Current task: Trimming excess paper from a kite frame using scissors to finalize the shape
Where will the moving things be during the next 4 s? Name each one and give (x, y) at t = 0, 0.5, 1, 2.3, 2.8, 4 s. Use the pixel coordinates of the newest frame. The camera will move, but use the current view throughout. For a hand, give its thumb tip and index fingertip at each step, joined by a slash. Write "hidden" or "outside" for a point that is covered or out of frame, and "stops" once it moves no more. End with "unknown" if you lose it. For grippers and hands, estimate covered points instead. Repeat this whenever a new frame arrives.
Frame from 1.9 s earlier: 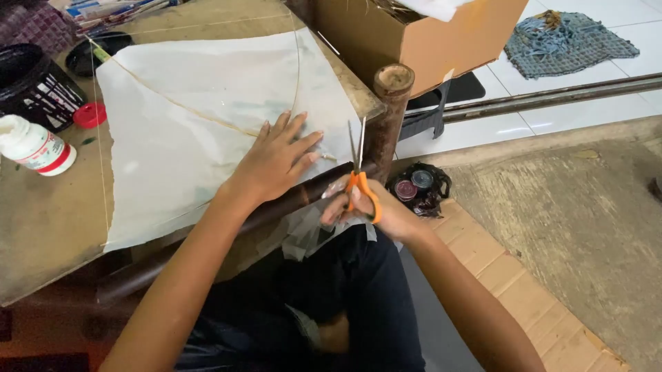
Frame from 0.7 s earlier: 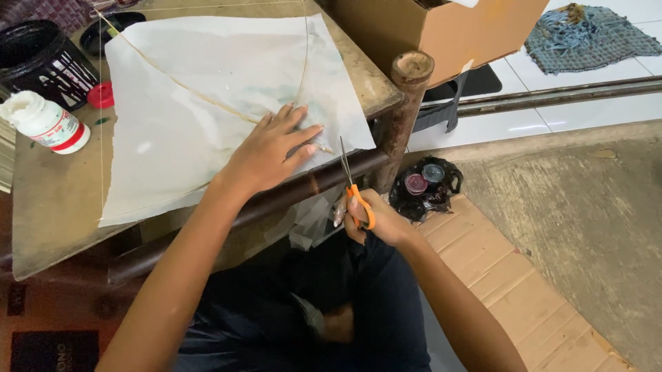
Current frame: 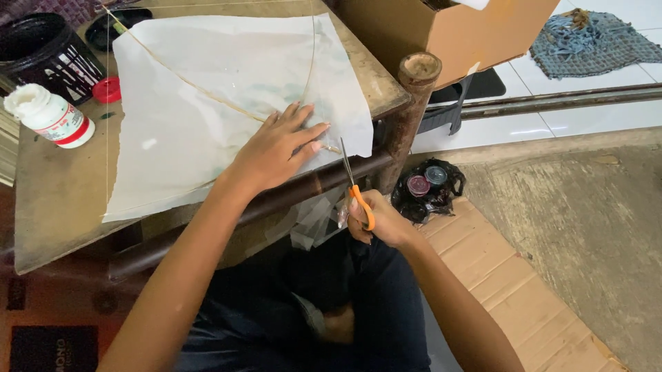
right hand: (346, 198)/(362, 235) (343, 198)/(361, 238) (353, 185)/(345, 219) (357, 189)/(356, 228) (358, 179)/(349, 219) (365, 176)/(350, 224)

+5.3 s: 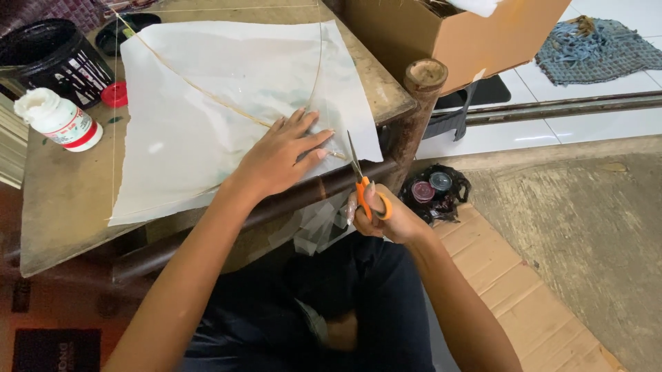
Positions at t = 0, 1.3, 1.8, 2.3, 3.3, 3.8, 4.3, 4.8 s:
right hand: (373, 180)/(351, 224) (354, 190)/(337, 214) (369, 182)/(342, 215) (352, 189)/(352, 222) (374, 183)/(339, 217) (373, 183)/(345, 217) (376, 185)/(349, 219) (371, 189)/(356, 227)

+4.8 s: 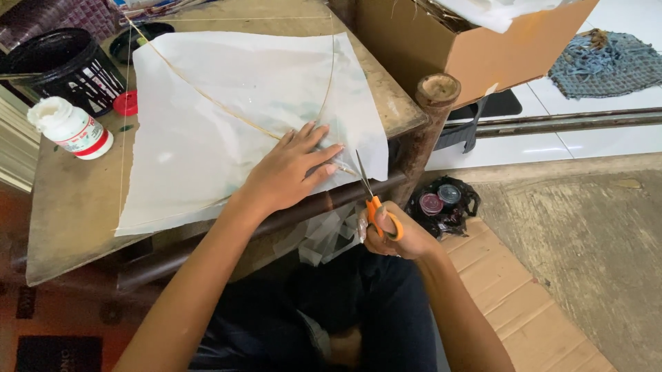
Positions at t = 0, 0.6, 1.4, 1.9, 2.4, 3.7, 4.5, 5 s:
orange-handled scissors: (372, 199) (375, 201) (372, 200) (371, 198) (369, 196) (369, 192) (368, 192) (367, 187)
right hand: (382, 205)/(365, 243) (386, 204)/(359, 242) (382, 204)/(360, 243) (377, 204)/(374, 249) (371, 202)/(362, 239) (374, 194)/(366, 237) (368, 199)/(363, 239) (373, 186)/(365, 229)

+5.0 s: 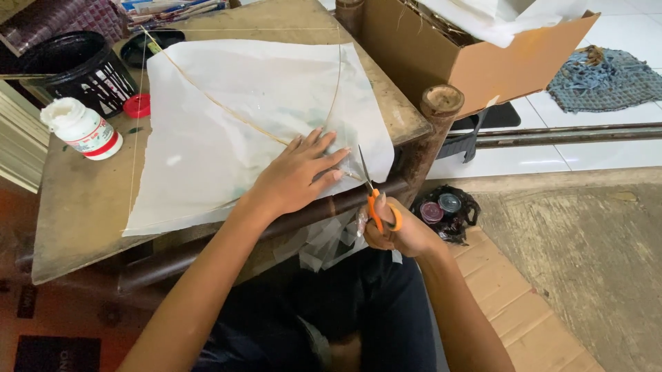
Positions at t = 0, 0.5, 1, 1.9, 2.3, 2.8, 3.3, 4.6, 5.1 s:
right hand: (380, 192)/(371, 235) (378, 199)/(370, 242) (373, 202)/(367, 243) (373, 200)/(371, 248) (370, 198)/(370, 245) (372, 197)/(368, 244) (378, 197)/(364, 239) (368, 193)/(378, 242) (370, 186)/(364, 231)

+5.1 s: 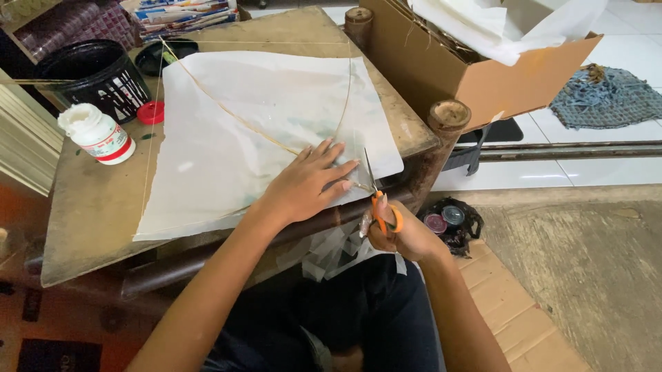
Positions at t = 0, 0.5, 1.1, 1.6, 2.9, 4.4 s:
orange-handled scissors: (376, 195) (378, 200) (380, 204) (380, 200) (376, 189) (385, 209)
white paper kite with bamboo frame: (270, 142) (269, 141) (268, 141) (268, 141) (267, 141) (260, 162)
left hand: (353, 183)/(357, 165) (352, 183)/(357, 166) (352, 185)/(357, 167) (351, 184)/(356, 167) (352, 185)/(357, 167) (349, 165)/(357, 142)
right hand: (379, 196)/(372, 240) (381, 202)/(373, 245) (386, 201)/(386, 257) (388, 199)/(378, 241) (375, 188)/(370, 232) (392, 210)/(382, 254)

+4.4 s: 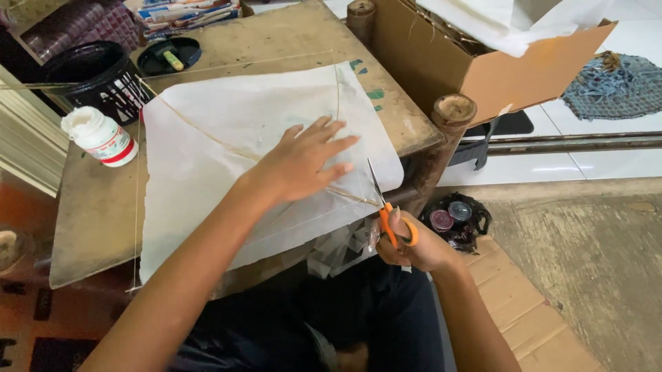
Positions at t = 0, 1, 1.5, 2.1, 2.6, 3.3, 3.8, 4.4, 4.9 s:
orange-handled scissors: (386, 208) (382, 200) (384, 202) (382, 199) (381, 197) (374, 188) (371, 182) (370, 177) (369, 175)
left hand: (349, 164)/(357, 140) (351, 165)/(350, 134) (349, 164)/(353, 135) (350, 164)/(351, 136) (350, 163)/(352, 136) (351, 163)/(352, 136) (349, 164)/(351, 135) (350, 163)/(345, 127) (351, 164)/(343, 127)
right hand: (392, 209)/(383, 253) (388, 197)/(384, 247) (389, 203)/(392, 247) (387, 197)/(395, 247) (385, 195)/(383, 240) (369, 188)/(382, 228) (366, 182)/(372, 224) (365, 176)/(378, 218) (367, 166)/(378, 209)

